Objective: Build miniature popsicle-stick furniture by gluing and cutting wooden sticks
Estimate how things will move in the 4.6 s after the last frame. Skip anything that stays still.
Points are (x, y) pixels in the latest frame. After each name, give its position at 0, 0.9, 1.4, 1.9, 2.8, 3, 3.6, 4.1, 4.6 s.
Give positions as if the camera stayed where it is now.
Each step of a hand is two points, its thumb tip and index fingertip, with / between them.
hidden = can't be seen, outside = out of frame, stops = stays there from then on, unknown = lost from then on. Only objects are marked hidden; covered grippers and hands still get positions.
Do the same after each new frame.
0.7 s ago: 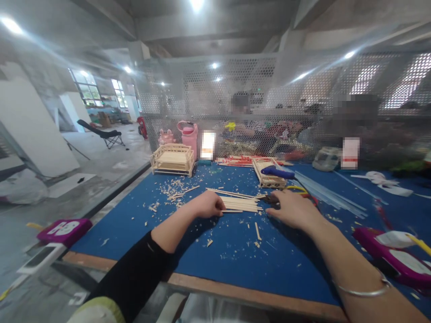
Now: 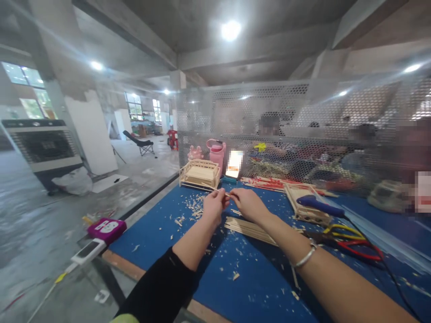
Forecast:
thin wooden stick: (225, 195) hidden hidden hidden hidden hidden (254, 208) stops
left hand: (222, 186)/(223, 191) (201, 177)/(197, 179) (201, 178)/(197, 180) (203, 177)/(198, 179) (202, 176)/(197, 179) (200, 176)/(196, 179) (270, 212)/(261, 212) (264, 210)/(256, 204) (268, 209)/(261, 209)
right hand: (232, 195)/(228, 199) (260, 242)/(256, 242) (258, 244)/(255, 248) (262, 241)/(259, 245) (281, 245)/(282, 252) (283, 244)/(281, 253) (291, 223)/(289, 230) (282, 221)/(279, 232) (278, 220)/(277, 234)

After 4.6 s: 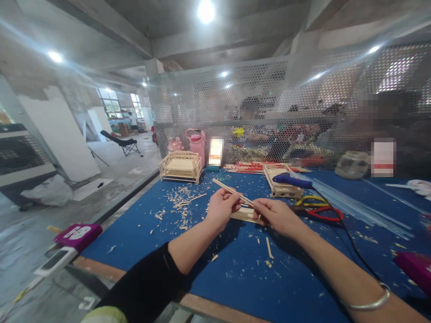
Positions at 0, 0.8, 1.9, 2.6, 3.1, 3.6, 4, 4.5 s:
blue-handled cutting pliers: hidden hidden (304, 236) hidden hidden (278, 195) (280, 214) (275, 210)
thin wooden stick: (233, 194) hidden (229, 202) (226, 179) (232, 181) (244, 200) (255, 203) (249, 194)
thin wooden stick: (236, 193) hidden (225, 188) (227, 172) (234, 174) (249, 192) (262, 197) (254, 188)
left hand: (243, 193)/(236, 193) (230, 194)/(232, 192) (226, 188)/(229, 188) (232, 181)/(231, 188) (235, 187)/(236, 192) (252, 196)/(251, 206) (262, 207)/(257, 218) (250, 197)/(248, 207)
right hand: (252, 202)/(253, 215) (260, 203)/(265, 216) (235, 221)/(236, 221) (275, 212)/(283, 216) (303, 229)/(306, 236) (277, 201)/(270, 204) (277, 239)/(251, 202) (295, 239)/(264, 199)

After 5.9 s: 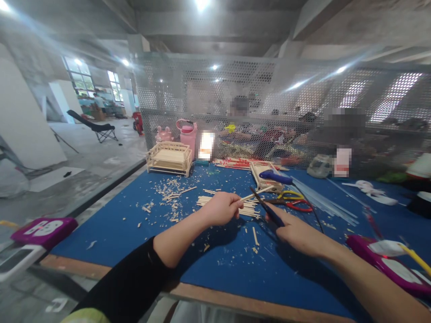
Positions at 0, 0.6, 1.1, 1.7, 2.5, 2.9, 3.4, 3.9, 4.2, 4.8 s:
blue-handled cutting pliers: (266, 209) (262, 205) (263, 204) (260, 205) (314, 219) stops
thin wooden stick: (245, 199) (242, 198) (243, 198) (242, 199) (235, 215) (238, 215) (233, 209) (238, 219) (244, 224) (233, 223)
thin wooden stick: (251, 196) (248, 194) (248, 194) (245, 196) (235, 215) (238, 215) (233, 207) (237, 216) (242, 221) (225, 218)
bunch of long wooden sticks: (231, 207) (231, 207) (231, 207) (231, 207) (231, 207) (231, 207) (231, 207) (231, 207) (231, 207) (232, 198)
short wooden stick piece: hidden hidden hidden hidden (275, 211) (269, 208) (262, 203) (254, 199) (254, 197) (251, 195)
left hand: (241, 203)/(240, 216) (238, 202)/(240, 214) (240, 201)/(241, 213) (238, 204)/(238, 217) (226, 216)/(227, 224) (229, 216)/(232, 217) (225, 210)/(226, 211) (230, 221)/(230, 218) (240, 218)/(236, 218) (225, 197)/(222, 188)

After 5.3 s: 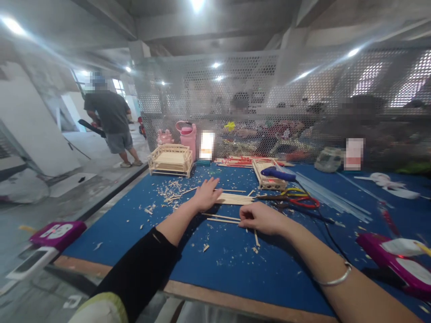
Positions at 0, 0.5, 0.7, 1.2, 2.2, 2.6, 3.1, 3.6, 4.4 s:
thin wooden stick: (227, 221) (227, 221) (227, 221) (227, 221) (239, 222) (236, 222) (234, 223) (234, 218) (229, 218)
thin wooden stick: (222, 216) (222, 216) (222, 216) (222, 216) (235, 219) (230, 217) stops
short wooden stick piece: (251, 193) (251, 193) (251, 193) (251, 193) (252, 202) (252, 206) (257, 239) stops
left hand: (220, 190)/(218, 180) (172, 186)/(172, 187) (170, 190)/(170, 191) (182, 190)/(183, 192) (227, 221)/(227, 221) (221, 213)/(223, 211) (216, 224)/(216, 218) (217, 220)/(219, 217) (206, 214)/(208, 214)
right hand: (239, 226)/(246, 227) (246, 222)/(252, 225) (246, 217)/(254, 221) (252, 207)/(255, 212) (256, 195)/(251, 197) (261, 206)/(259, 210) (273, 235)/(264, 233) (260, 202)/(266, 202) (251, 218)/(253, 223)

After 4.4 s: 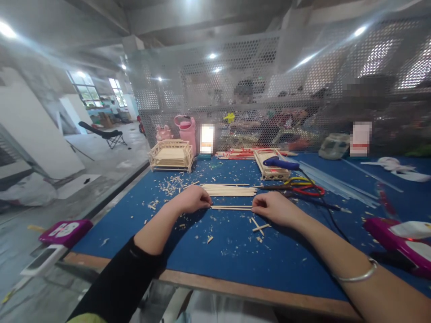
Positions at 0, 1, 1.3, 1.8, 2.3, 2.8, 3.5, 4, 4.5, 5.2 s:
red and yellow scissors: (296, 187) (296, 187) (296, 187) (293, 186) (283, 187) (281, 189) (258, 186) (266, 191) (268, 187) (261, 192)
thin wooden stick: (232, 209) (240, 209) stops
thin wooden stick: (232, 206) (240, 206) stops
short wooden stick piece: (258, 227) (258, 227) (258, 227) (267, 232) (265, 232) hidden hidden hidden (237, 182) (232, 176)
short wooden stick piece: (261, 228) (258, 221) (255, 220) (266, 229) (264, 230) hidden hidden hidden (240, 180) (237, 179)
left hand: (208, 206)/(210, 207) (220, 205)/(218, 206) (229, 202)/(229, 199) (259, 226)/(262, 224) (257, 229)/(255, 232) (237, 200)/(243, 201) (250, 189)/(247, 195) (258, 189)/(252, 198) (243, 184)/(244, 189) (233, 179)/(236, 185)
right hand: (253, 208)/(256, 213) (266, 224)/(269, 225) (262, 225)/(267, 227) (298, 195)/(288, 191) (292, 189)/(283, 189) (287, 193)/(279, 188) (263, 178)/(261, 173) (251, 190)/(243, 178) (257, 196)/(252, 182) (249, 194)/(246, 198)

